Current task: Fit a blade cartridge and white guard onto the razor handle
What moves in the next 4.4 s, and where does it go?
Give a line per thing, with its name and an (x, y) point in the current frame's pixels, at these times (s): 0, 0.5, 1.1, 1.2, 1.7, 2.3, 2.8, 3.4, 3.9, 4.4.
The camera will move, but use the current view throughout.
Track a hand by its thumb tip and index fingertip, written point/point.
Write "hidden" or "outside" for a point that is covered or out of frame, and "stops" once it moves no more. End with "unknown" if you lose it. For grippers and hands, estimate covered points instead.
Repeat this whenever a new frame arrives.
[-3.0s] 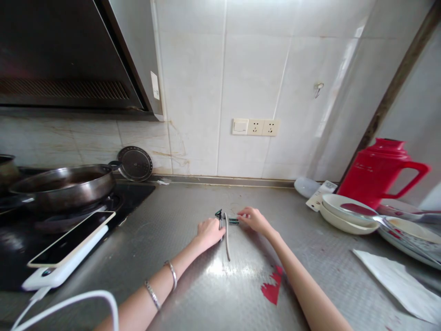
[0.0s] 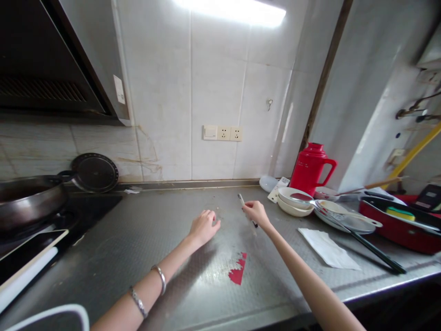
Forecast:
long white curved stick: (247, 211) (261, 220) stops
small teal blade cartridge pack: (215, 218) (205, 219) (208, 218) (213, 219) (229, 225) (269, 213) (267, 213) (263, 216) stops
left hand: (219, 221)/(215, 222) (205, 223)/(204, 212) (208, 224)/(208, 213) (213, 225)/(212, 214) (227, 234)/(226, 215) (192, 218)/(192, 211) (184, 215)/(185, 210) (168, 214)/(169, 211) (164, 224)/(169, 220) (168, 223)/(170, 219)
right hand: (244, 208)/(242, 211) (258, 214)/(258, 217) (250, 212)/(248, 210) (242, 219)/(237, 211) (236, 234)/(230, 220) (275, 219)/(269, 209) (271, 219)/(264, 209) (257, 209)/(253, 206) (231, 221)/(227, 216) (227, 223)/(226, 219)

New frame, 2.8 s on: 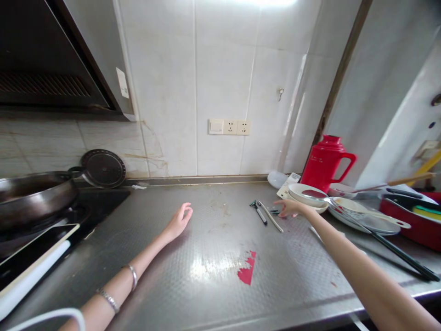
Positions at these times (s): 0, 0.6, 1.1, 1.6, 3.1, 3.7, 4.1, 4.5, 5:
black and silver razor handle: (259, 212) (259, 212) (259, 212) (259, 212) (260, 213) (238, 202) (210, 205) (197, 216) (191, 222)
left hand: (191, 211)/(191, 205) (174, 210)/(176, 207) (171, 220)/(175, 215) (174, 218)/(177, 214) (176, 221)/(178, 215) (198, 211)/(199, 214) (216, 201)/(216, 211) (203, 211)/(200, 219) (196, 218)/(193, 225)
right hand: (281, 216)/(273, 205) (266, 205)/(262, 202) (238, 217)/(234, 212) (235, 219)/(233, 215) (261, 215)/(263, 217) (242, 206)/(242, 207) (215, 208)/(215, 210) (220, 206)/(223, 219) (221, 208)/(225, 222)

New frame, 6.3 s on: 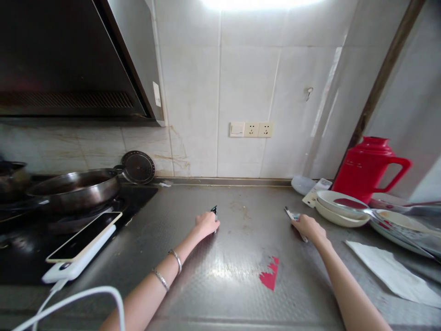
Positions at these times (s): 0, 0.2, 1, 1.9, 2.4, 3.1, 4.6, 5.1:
long white curved stick: (296, 225) (295, 225) (243, 224) (226, 227) stops
small teal blade cartridge pack: (296, 216) (296, 216) (296, 216) (296, 216) (301, 216) (285, 215) (233, 218) (233, 218)
left hand: (216, 222)/(213, 223) (217, 221)/(214, 223) (217, 221)/(214, 223) (219, 220)/(215, 224) (217, 215)/(212, 221) (216, 215)/(212, 222) (202, 212)/(199, 207) (201, 212)/(199, 208)
right hand: (293, 222)/(297, 225) (292, 222)/(297, 225) (243, 222)/(246, 225) (240, 213)/(243, 218) (301, 223)/(296, 211) (286, 219)/(286, 210) (257, 214)/(256, 211) (257, 214)/(255, 211)

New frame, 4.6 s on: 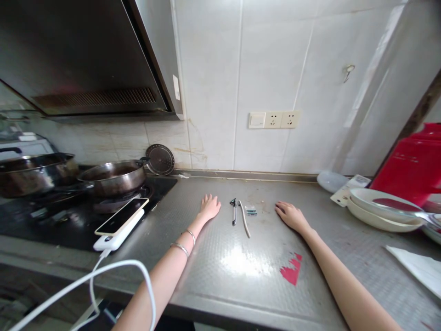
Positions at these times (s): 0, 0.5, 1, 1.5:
left hand: (219, 203)/(216, 198) (219, 202)/(216, 199) (237, 206)/(233, 208) (234, 203)/(232, 209)

